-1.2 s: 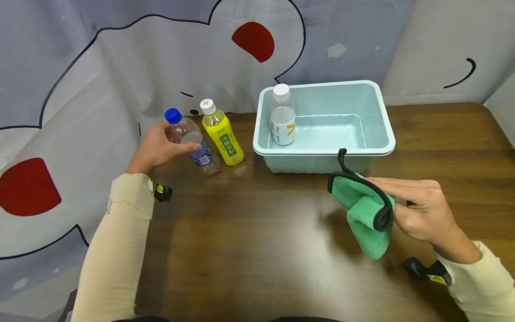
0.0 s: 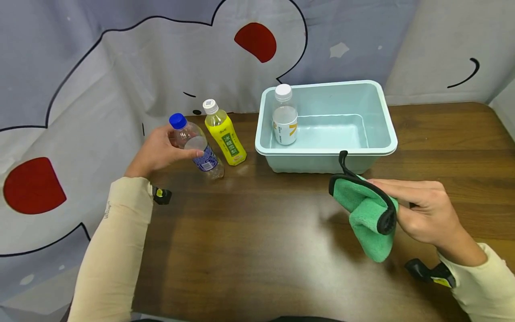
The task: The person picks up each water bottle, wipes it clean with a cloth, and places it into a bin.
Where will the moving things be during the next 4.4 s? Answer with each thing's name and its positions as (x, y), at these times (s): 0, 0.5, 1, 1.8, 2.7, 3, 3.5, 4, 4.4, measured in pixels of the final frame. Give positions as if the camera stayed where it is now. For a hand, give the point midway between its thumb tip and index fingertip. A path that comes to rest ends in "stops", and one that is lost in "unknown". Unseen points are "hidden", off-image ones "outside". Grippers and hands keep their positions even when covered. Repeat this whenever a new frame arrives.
clear bottle with blue cap and blue label: (198, 148) (199, 151) (202, 153) (207, 156) (212, 161) (213, 161) (216, 163) (219, 164) (222, 164)
left hand: (198, 145) (199, 148) (202, 151) (208, 154) (213, 160) (214, 161) (216, 163) (219, 163) (220, 164)

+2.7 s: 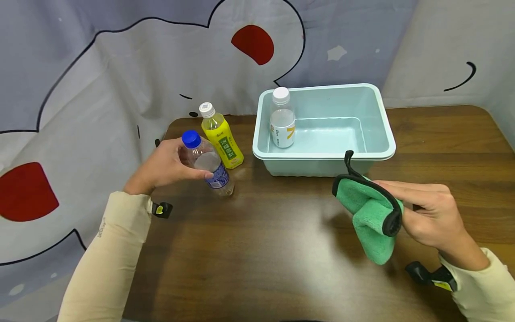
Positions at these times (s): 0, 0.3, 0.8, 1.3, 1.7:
clear bottle with blue cap and blue label: (209, 165) (210, 165) (213, 167) (216, 168) (219, 168)

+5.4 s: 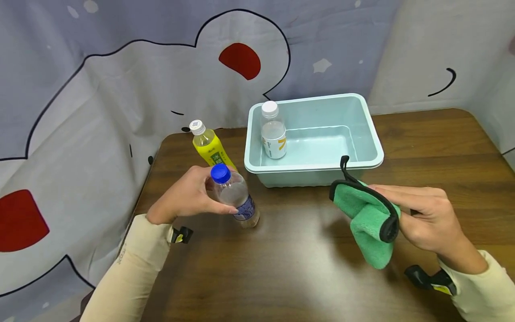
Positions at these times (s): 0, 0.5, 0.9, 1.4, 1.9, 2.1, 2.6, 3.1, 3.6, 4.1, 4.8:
clear bottle with blue cap and blue label: (236, 195) (241, 197) (243, 197) (250, 198) (259, 199) (264, 201) (279, 202) (294, 201) (305, 202) (307, 199) (306, 196)
green cloth with black trim: (367, 220) (365, 221) (366, 222) (366, 222) (360, 223) (359, 223) (359, 221) (353, 215) (342, 208) (334, 212) (335, 219)
left hand: (235, 194) (241, 196) (243, 197) (250, 197) (260, 199) (265, 200) (278, 205) (292, 205) (306, 204) (312, 199) (309, 199)
right hand: (372, 197) (371, 198) (370, 198) (370, 199) (366, 200) (364, 201) (364, 199) (361, 192) (348, 186) (329, 183) (320, 183)

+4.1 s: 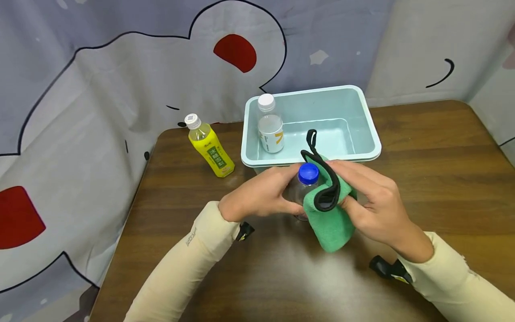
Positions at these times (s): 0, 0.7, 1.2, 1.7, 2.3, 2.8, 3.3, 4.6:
clear bottle with blue cap and blue label: (304, 193) (303, 190) (303, 191) (304, 191) (309, 194) (310, 194) (309, 197) (313, 200)
green cloth with black trim: (330, 206) (331, 212) (333, 218) (335, 226) (338, 245) (345, 251) (357, 231) (350, 223)
right hand: (325, 177) (317, 177) (326, 176) (332, 186) (332, 220) (336, 228) (339, 202) (335, 188)

